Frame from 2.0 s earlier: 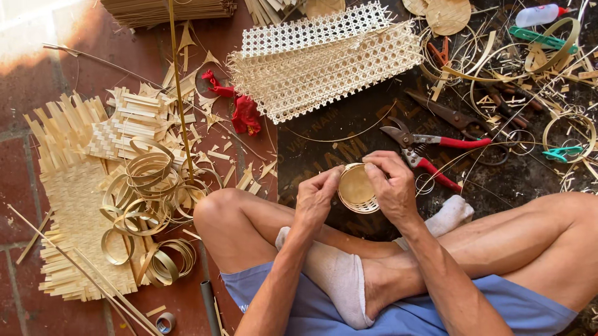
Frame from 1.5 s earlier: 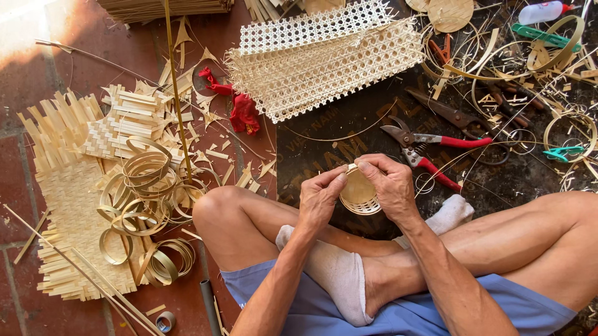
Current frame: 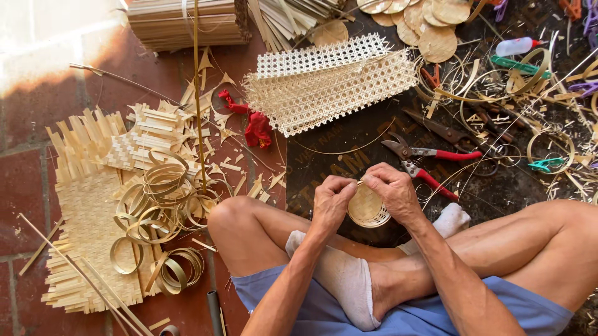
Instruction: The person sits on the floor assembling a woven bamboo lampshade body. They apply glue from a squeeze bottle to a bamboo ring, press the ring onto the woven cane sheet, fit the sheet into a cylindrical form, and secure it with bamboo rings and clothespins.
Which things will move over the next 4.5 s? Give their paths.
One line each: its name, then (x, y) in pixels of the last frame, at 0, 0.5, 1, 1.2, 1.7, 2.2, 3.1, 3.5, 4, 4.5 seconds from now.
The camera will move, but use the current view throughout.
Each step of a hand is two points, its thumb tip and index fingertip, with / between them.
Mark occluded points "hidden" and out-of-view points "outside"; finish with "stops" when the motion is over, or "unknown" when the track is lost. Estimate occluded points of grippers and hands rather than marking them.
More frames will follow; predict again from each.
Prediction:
small woven cane cylinder lampshade: (369, 204) (368, 212) (368, 212) (368, 212) (381, 216) (383, 223) (387, 238) (384, 238) (385, 237) (392, 229)
thin curved bamboo strip: (346, 152) (354, 153) (365, 158) (391, 208) (450, 211) (447, 213) (445, 223) (429, 272) (439, 271) (445, 196)
left hand: (353, 186)/(354, 185) (339, 190)/(337, 184) (363, 211)/(372, 215) (373, 215)/(377, 229) (362, 202)/(362, 193) (363, 211)/(366, 201) (367, 226)/(367, 219) (365, 226)/(362, 221) (367, 216)/(366, 210) (378, 228)/(380, 222)
right hand: (365, 181)/(364, 183) (372, 151)/(374, 148) (366, 183)/(367, 179) (405, 220)/(395, 205) (401, 207)/(394, 196) (386, 206)/(379, 200) (379, 215)/(380, 211) (379, 218)/(381, 215) (375, 210)/(379, 206) (380, 220)/(378, 222)

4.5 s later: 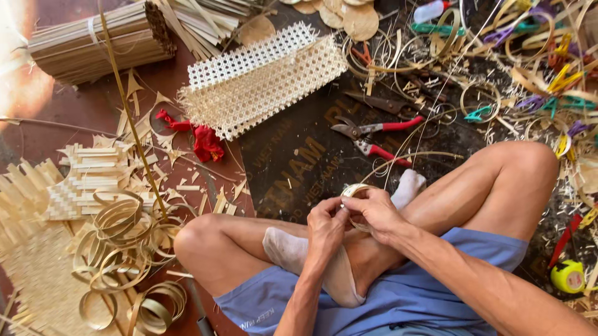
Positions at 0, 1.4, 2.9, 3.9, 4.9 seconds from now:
small woven cane cylinder lampshade: (358, 203) (371, 202) (367, 202) (371, 206) (349, 216)
thin curved bamboo strip: (397, 159) (408, 137) (427, 183) (377, 186) (354, 196)
left hand: (346, 205)/(347, 198) (353, 213)/(349, 196) (348, 203)/(350, 198) (357, 188)/(354, 186) (335, 200)/(333, 199)
right hand: (347, 197)/(345, 199) (354, 189)/(360, 185) (355, 190)/(359, 187) (370, 185)/(368, 186) (344, 195)/(340, 194)

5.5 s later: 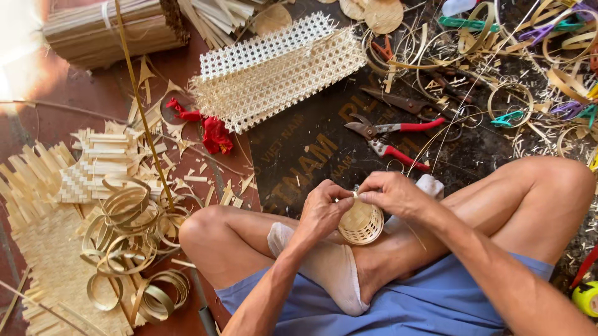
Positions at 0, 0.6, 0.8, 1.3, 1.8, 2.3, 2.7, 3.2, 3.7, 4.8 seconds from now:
small woven cane cylinder lampshade: (361, 219) (358, 219) (360, 221) (360, 221) (367, 211) (368, 210) (368, 212) (374, 216) (373, 222) (375, 222)
thin curved bamboo strip: (397, 210) (354, 197) (357, 196) (363, 198) (363, 197) (367, 196) (368, 198) (364, 198) (363, 204) hidden
left hand: (352, 199)/(350, 195) (339, 205)/(336, 200) (344, 205)/(344, 199) (351, 199)/(347, 195) (352, 213)/(350, 216) (355, 211)/(354, 213) (356, 215)/(354, 215) (354, 218)/(355, 208) (355, 209)/(356, 208) (359, 214)/(357, 217)
right hand: (362, 196)/(361, 193) (345, 198)/(346, 199) (357, 195)/(355, 196) (359, 195)/(359, 197) (364, 205)/(361, 204) (359, 204)/(355, 204) (357, 206)/(355, 207) (368, 193)/(376, 189) (368, 203)/(370, 199) (374, 201)/(376, 198)

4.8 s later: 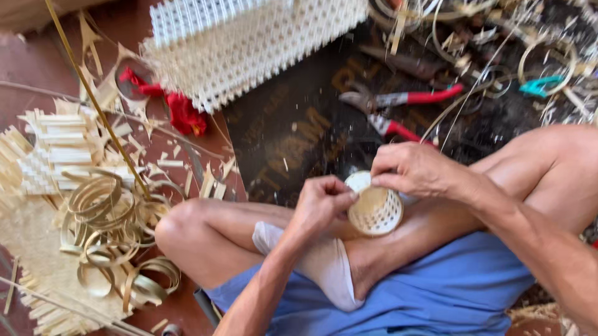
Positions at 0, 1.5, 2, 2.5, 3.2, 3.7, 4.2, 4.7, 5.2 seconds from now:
small woven cane cylinder lampshade: (374, 205) (374, 210) (363, 201) (372, 190) (374, 192) stops
left hand: (356, 195)/(353, 198) (364, 191)/(363, 191) (343, 197)/(340, 199) (358, 199)/(359, 191) (360, 200)/(360, 194) (358, 196)/(358, 189) (355, 200)/(354, 193) (351, 188)/(351, 183) (353, 181)/(354, 180)
right hand: (373, 184)/(375, 179) (375, 189)/(383, 184) (363, 185)/(365, 178) (360, 186)/(359, 184) (360, 185)/(360, 183) (368, 180)/(364, 170) (363, 185)/(374, 175) (359, 179)/(373, 169) (377, 177)/(381, 171)

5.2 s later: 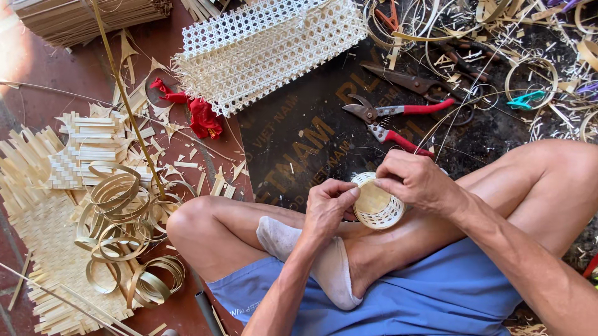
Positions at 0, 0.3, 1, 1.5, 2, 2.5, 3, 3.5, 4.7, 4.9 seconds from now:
small woven cane cylinder lampshade: (377, 202) (376, 204) (374, 206) (379, 206) (377, 212) (372, 208) (372, 195) (351, 233) (320, 208) (320, 198)
left hand: (356, 189)/(357, 189) (357, 191)/(356, 193) (362, 189)/(361, 190) (370, 183)/(366, 184) (368, 192)/(365, 189) (354, 193)/(355, 181) (350, 185)/(351, 165) (353, 269)/(334, 189) (342, 214)/(288, 180) (340, 202)/(283, 167)
right hand: (378, 183)/(382, 178) (377, 187)/(383, 182) (375, 188)/(386, 187) (384, 181)/(380, 183) (378, 193)/(379, 195) (380, 183)/(376, 178) (377, 174)/(374, 169) (384, 190)/(378, 177) (451, 32)/(444, 37) outside

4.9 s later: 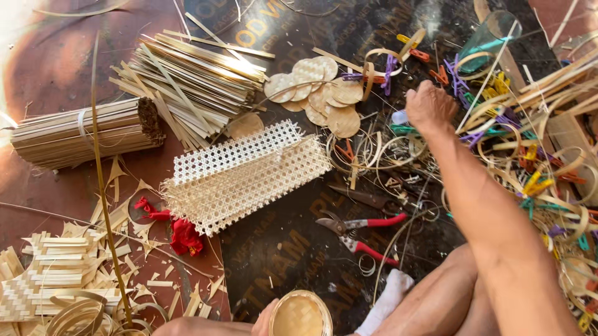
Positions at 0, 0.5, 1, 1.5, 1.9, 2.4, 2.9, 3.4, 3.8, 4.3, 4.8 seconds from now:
small woven cane cylinder lampshade: (300, 315) (287, 308) outside outside outside outside outside outside outside outside outside
glue squeeze bottle with red cap: (402, 116) (402, 103) outside outside (385, 332) outside outside outside outside outside outside
left hand: (319, 318)/(264, 286) (314, 317)/(249, 292) outside outside outside outside outside outside outside outside outside
right hand: (412, 89)/(419, 105) (378, 110)/(394, 94) outside/(358, 306) outside/(375, 316) outside/(375, 311) outside/(395, 334) outside/(394, 333) outside/(405, 334) outside outside outside

